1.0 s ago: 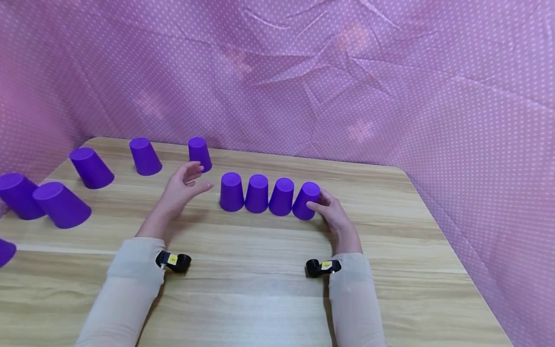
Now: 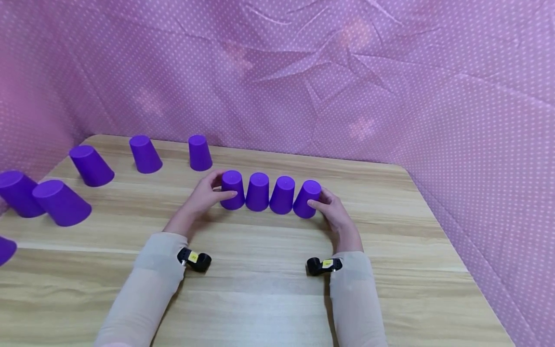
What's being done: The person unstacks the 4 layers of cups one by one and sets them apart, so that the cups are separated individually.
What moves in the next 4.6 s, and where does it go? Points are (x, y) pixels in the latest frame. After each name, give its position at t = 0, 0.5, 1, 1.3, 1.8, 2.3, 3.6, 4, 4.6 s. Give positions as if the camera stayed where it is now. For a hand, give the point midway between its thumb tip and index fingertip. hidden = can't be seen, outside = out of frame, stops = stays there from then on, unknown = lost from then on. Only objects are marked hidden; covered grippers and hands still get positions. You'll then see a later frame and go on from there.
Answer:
purple plastic cup: (232, 190) (231, 190) (224, 189) (213, 187) (191, 183) (162, 179) (130, 177) stops
left hand: (229, 182) (228, 183) (220, 180) (209, 178) (186, 175) (156, 169) (119, 167) (118, 166) (116, 163)

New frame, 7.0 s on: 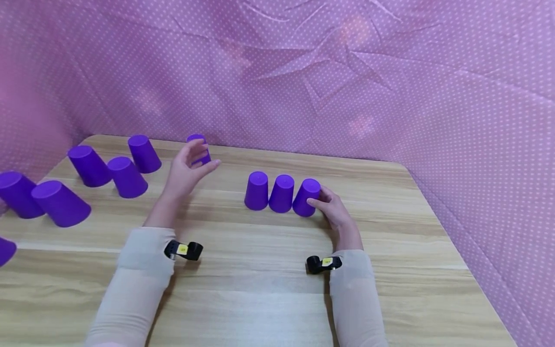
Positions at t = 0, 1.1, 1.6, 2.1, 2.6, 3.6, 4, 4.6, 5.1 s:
purple plastic cup: (257, 191) (257, 191) (256, 192) (244, 189) (220, 188) (153, 197) (125, 207) (85, 225) (61, 238)
left hand: (207, 152) (256, 181) (255, 181) (240, 179) (214, 177) (144, 188) (113, 198) (74, 217) (51, 228)

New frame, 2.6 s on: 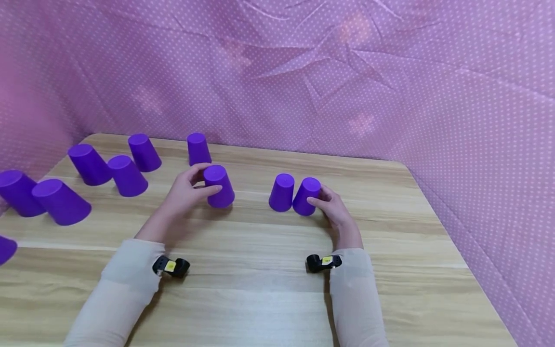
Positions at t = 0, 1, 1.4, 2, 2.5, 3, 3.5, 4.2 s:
purple plastic cup: (219, 187) (152, 196) (125, 205) (85, 224) (60, 236) (52, 242) (50, 244) (59, 252)
left hand: (214, 176) (145, 186) (113, 196) (75, 216) (52, 227) (42, 233) (40, 236) (29, 224)

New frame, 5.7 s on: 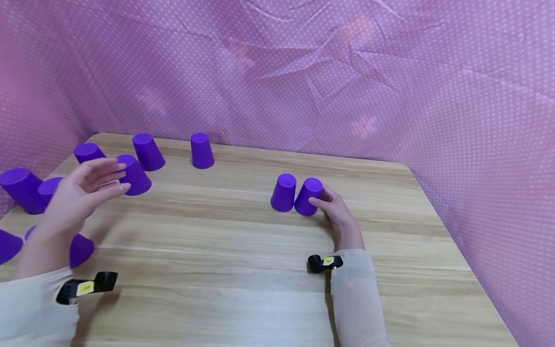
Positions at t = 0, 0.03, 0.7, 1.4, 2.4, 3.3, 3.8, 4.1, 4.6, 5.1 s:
purple plastic cup: (284, 193) (284, 193) (284, 193) (284, 193) (284, 193) (273, 192) (252, 185) (238, 183) (208, 185) (185, 190)
left hand: (117, 176) (121, 176) (192, 167) (248, 172) (283, 185) (272, 182) (248, 176) (232, 175) (202, 175) (177, 179)

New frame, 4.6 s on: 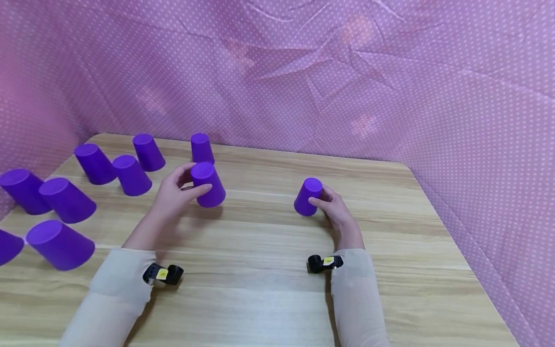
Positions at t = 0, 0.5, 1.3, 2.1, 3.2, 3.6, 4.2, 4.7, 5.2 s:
purple plastic cup: (208, 184) (185, 189) (156, 198) (152, 206) stops
purple plastic cup: (308, 197) (308, 197) (308, 197) (308, 197) (308, 197) (309, 197) (306, 195) (292, 190) (282, 176)
left hand: (201, 174) (177, 178) (149, 187) (143, 195) stops
right hand: (307, 192) (307, 191) (307, 191) (307, 192) (308, 192) (307, 191) (305, 189) (290, 181) (281, 170)

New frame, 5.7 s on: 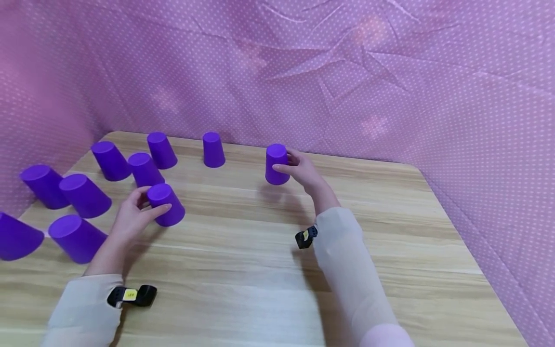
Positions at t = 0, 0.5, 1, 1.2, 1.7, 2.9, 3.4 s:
purple plastic cup: (277, 164) (263, 157) (250, 159) (244, 160) (226, 169) (214, 180) (214, 180)
right hand: (274, 156) (257, 150) (245, 151) (237, 152) (220, 161) (209, 172) (214, 173)

